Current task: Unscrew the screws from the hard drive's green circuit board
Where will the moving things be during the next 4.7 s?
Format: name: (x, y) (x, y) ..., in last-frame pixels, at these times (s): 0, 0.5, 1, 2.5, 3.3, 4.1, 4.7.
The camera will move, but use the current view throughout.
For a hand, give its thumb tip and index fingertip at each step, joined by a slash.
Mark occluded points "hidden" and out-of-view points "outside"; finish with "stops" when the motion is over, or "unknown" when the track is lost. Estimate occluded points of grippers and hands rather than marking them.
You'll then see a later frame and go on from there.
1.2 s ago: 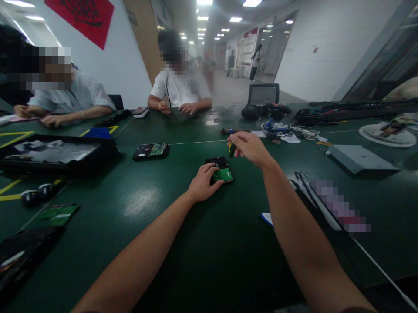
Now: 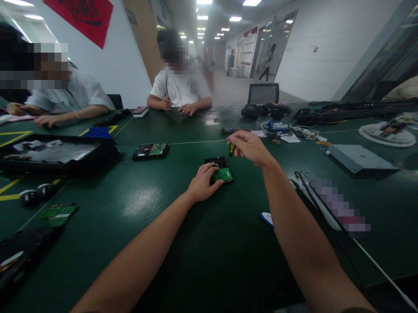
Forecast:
screwdriver with green and yellow handle: (232, 150) (232, 150) (232, 151) (231, 150) (237, 145) (252, 162) (258, 159)
left hand: (223, 181)/(220, 168) (223, 181)/(220, 168) (223, 181)/(220, 169) (223, 181)/(220, 168) (223, 181)/(220, 168) (222, 181)/(220, 168) (202, 163)/(207, 166)
right hand: (229, 138)/(228, 142) (229, 136)/(228, 142) (227, 138)/(229, 143) (226, 139)/(228, 143) (233, 139)/(233, 134) (247, 170)/(253, 172) (253, 166)/(256, 169)

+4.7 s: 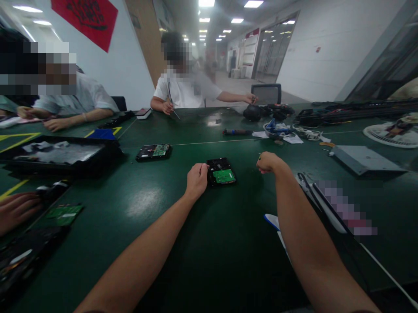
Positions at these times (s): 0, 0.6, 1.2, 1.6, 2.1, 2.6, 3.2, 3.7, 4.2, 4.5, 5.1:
black hard drive with green circuit board: (221, 172) (221, 172) (221, 172) (221, 172) (219, 181) (223, 183) (222, 183) (222, 183) (222, 183) (223, 186) (225, 186)
screwdriver with green and yellow handle: (261, 160) (257, 164) (256, 164) (263, 167) (264, 168) (251, 173) (249, 174) (250, 174) (254, 171) (252, 161) (248, 149)
left hand: (205, 164)/(210, 167) (205, 164)/(208, 167) (207, 158)/(207, 156) (211, 155)/(211, 154) (205, 181)/(204, 172) (222, 198)/(217, 166) (223, 196)/(217, 167) (222, 196)/(217, 167) (223, 196)/(217, 167) (224, 199)/(216, 169) (221, 203)/(215, 177)
right hand: (256, 167)/(258, 170) (253, 172)/(254, 174) (252, 174)/(254, 173) (254, 173)/(254, 171) (250, 171)/(255, 173) (234, 172)/(235, 173) (235, 176)/(235, 176) (234, 174)/(235, 175) (238, 168)/(239, 168) (247, 161)/(243, 155) (244, 151)/(243, 143)

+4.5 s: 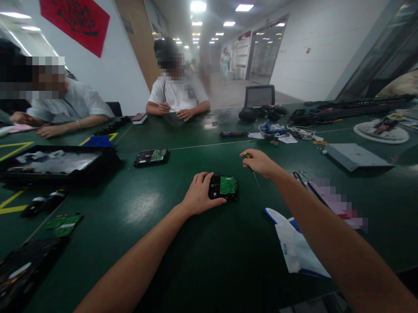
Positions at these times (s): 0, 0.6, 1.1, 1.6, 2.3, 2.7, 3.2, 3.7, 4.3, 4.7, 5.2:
black hard drive with green circuit board: (222, 188) (224, 189) (225, 189) (225, 192) (224, 198) (225, 196) (227, 196) (229, 197) (232, 196) stops
screwdriver with green and yellow handle: (250, 163) (245, 151) (242, 145) (238, 152) (216, 163) (201, 194) (212, 201) (218, 205) (221, 205) (210, 188) (209, 148)
left hand: (223, 200)/(215, 172) (221, 205)/(214, 179) (223, 206)/(215, 181) (224, 207)/(215, 182) (221, 168)/(219, 161) (204, 198)/(203, 195) (224, 218)/(211, 200) (230, 214)/(216, 203) (232, 211)/(218, 202) (220, 192)/(210, 188) (217, 153)/(210, 134)
right hand: (244, 162)/(240, 157) (241, 153)/(240, 145) (237, 147)/(237, 140) (234, 155)/(237, 146) (214, 161)/(220, 154) (231, 177)/(232, 175) (225, 179)/(226, 177) (224, 181)/(227, 176) stops

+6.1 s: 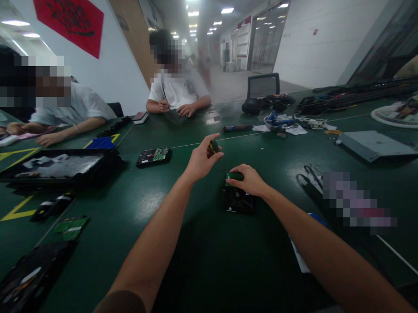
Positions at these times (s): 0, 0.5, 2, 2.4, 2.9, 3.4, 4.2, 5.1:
screwdriver with green and yellow handle: (214, 148) (219, 150) (222, 150) (221, 150) (220, 150) (219, 149) (224, 153) (224, 156)
left hand: (222, 155)/(219, 134) (225, 157)/(225, 137) (227, 158)/(229, 138) (227, 158)/(228, 138) (227, 158)/(228, 138) (226, 157)/(226, 137) (232, 159)/(233, 146) (224, 146)/(229, 147)

